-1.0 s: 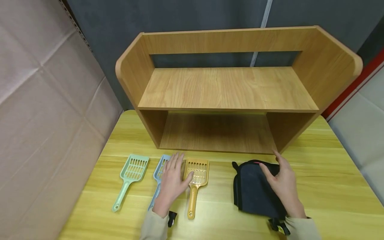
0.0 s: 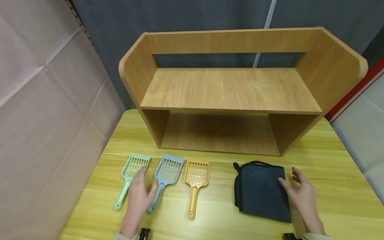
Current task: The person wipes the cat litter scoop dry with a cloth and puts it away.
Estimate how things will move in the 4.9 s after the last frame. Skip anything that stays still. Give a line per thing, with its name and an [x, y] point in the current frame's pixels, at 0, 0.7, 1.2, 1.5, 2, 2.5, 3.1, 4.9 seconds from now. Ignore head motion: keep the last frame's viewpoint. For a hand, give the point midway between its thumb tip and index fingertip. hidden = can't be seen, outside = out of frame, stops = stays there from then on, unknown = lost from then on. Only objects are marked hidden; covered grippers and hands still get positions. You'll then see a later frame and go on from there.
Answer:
green plastic litter scoop: [133, 174] [133, 174] [133, 174] [133, 174] [133, 174] [133, 174] [134, 172] [221, 155]
dark folded cloth: [262, 190] [262, 190] [262, 190] [262, 190] [262, 190] [262, 190] [262, 190] [241, 176]
left hand: [149, 175] [121, 187] [121, 191] [121, 191] [122, 190] [120, 190] [122, 189] [202, 171]
right hand: [288, 175] [288, 181] [283, 182] [282, 185] [282, 186] [281, 185] [278, 186] [255, 164]

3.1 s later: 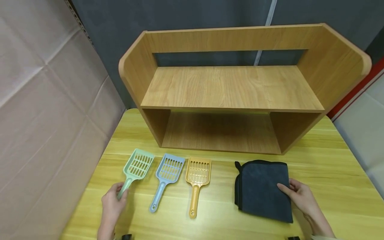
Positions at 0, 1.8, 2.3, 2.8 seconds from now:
green plastic litter scoop: [135, 171] [222, 154] [230, 160] [224, 162]
dark folded cloth: [263, 189] [242, 175] [237, 179] [259, 161]
left hand: [123, 188] [203, 170] [211, 175] [206, 177]
right hand: [279, 185] [256, 163] [250, 162] [270, 158]

